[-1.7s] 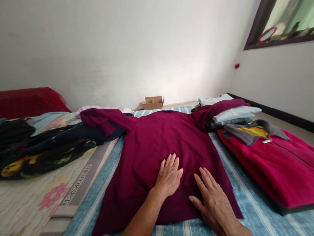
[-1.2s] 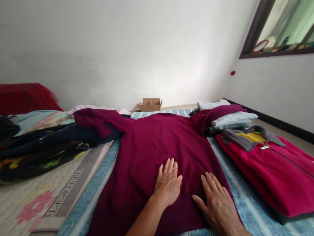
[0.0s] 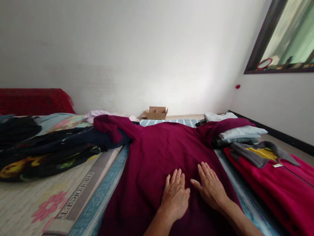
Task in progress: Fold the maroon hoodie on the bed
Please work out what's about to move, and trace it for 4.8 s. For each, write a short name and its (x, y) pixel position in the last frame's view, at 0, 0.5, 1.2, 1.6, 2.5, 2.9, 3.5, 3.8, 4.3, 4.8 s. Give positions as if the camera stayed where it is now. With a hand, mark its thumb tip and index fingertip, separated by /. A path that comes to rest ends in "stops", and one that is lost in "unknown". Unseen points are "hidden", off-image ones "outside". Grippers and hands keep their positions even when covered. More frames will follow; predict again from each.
left hand: (189, 188)/(184, 174) (189, 188)/(184, 175) (173, 183)/(164, 169) (168, 178)/(161, 168) (156, 176)/(150, 168) (178, 162)/(174, 155) (192, 153)/(187, 146) stops

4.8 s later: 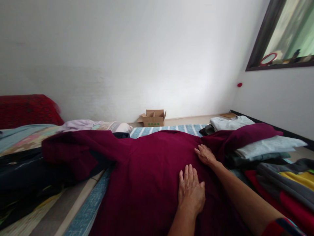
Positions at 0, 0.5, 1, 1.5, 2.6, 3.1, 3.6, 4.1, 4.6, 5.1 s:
right hand: (195, 150)/(197, 148) (188, 146)/(191, 142) (189, 145)/(192, 142) (188, 151)/(191, 146) (204, 177)/(205, 166) (218, 201)/(216, 183) (229, 230)/(227, 201) (236, 227)/(237, 202) outside outside

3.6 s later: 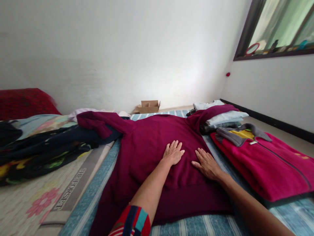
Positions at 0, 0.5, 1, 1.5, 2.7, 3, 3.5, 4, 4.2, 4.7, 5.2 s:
left hand: (184, 150)/(181, 143) (186, 151)/(184, 145) (189, 156)/(188, 149) unknown
right hand: (192, 162)/(196, 152) (197, 161)/(201, 151) (198, 183)/(192, 177) (202, 186)/(195, 188) (200, 184)/(198, 188) (198, 187)/(196, 188) (198, 185)/(197, 189) (200, 188)/(199, 192) (200, 185)/(198, 190) (195, 203)/(190, 182) (190, 203)/(190, 181)

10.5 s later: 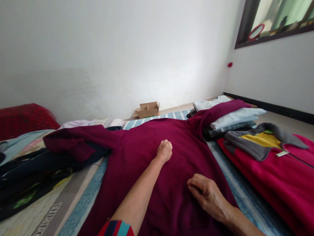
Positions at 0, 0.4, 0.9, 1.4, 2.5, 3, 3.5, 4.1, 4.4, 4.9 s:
left hand: (170, 147)/(172, 149) (173, 148)/(175, 152) (172, 148)/(174, 151) (178, 155)/(180, 159) unknown

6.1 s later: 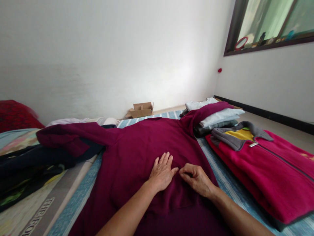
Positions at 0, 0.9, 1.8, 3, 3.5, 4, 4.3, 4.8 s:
maroon hoodie: (151, 166) (151, 166) (151, 166) (151, 166) (167, 133) (161, 137) (162, 138) (154, 155)

